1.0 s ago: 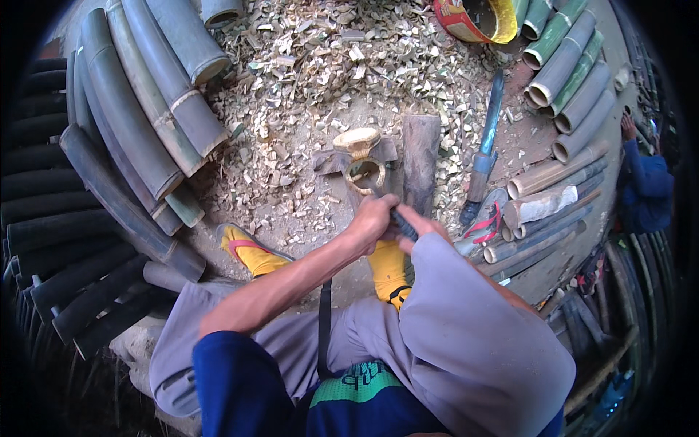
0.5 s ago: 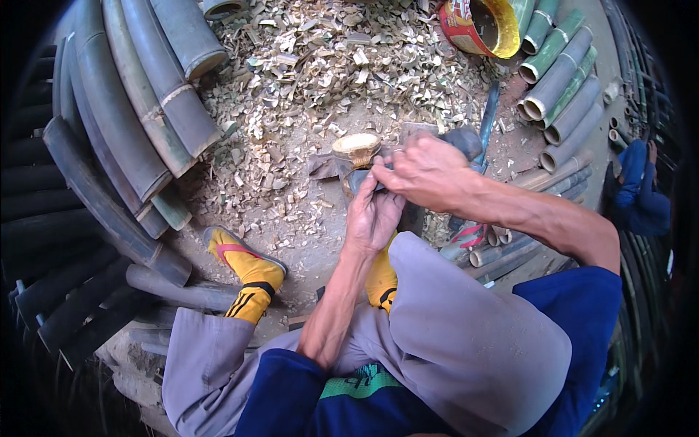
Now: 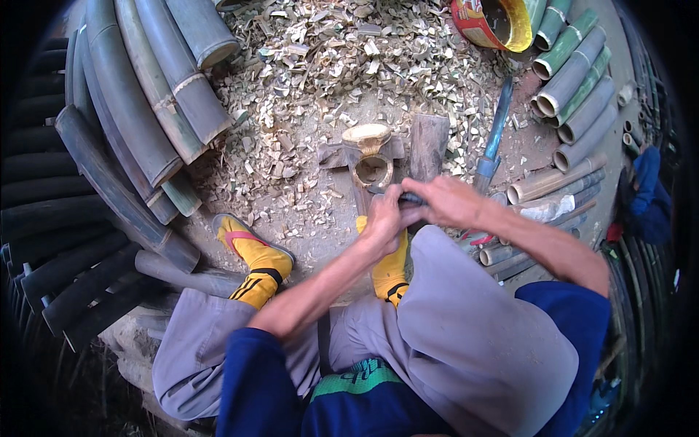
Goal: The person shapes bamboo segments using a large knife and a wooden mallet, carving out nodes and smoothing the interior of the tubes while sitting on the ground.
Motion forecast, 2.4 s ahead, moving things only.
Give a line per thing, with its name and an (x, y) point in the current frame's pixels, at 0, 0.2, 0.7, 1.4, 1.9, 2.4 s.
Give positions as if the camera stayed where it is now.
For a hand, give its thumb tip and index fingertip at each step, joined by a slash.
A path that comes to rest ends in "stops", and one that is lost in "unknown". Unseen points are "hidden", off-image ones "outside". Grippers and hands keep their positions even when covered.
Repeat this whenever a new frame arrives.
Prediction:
large carving knife with dark handle: (424, 198) (384, 214) (416, 147) (430, 179) (380, 209) (313, 197)
left hand: (400, 184)/(415, 192) (386, 196)/(390, 211) (376, 164)/(393, 151) (398, 191)/(415, 171) (367, 243)/(356, 227) (293, 221)/(287, 205)
right hand: (416, 211)/(408, 188) (383, 230)/(390, 203) (400, 173)/(392, 158) (420, 188)/(407, 167) (375, 232)/(359, 222) (322, 202)/(300, 190)

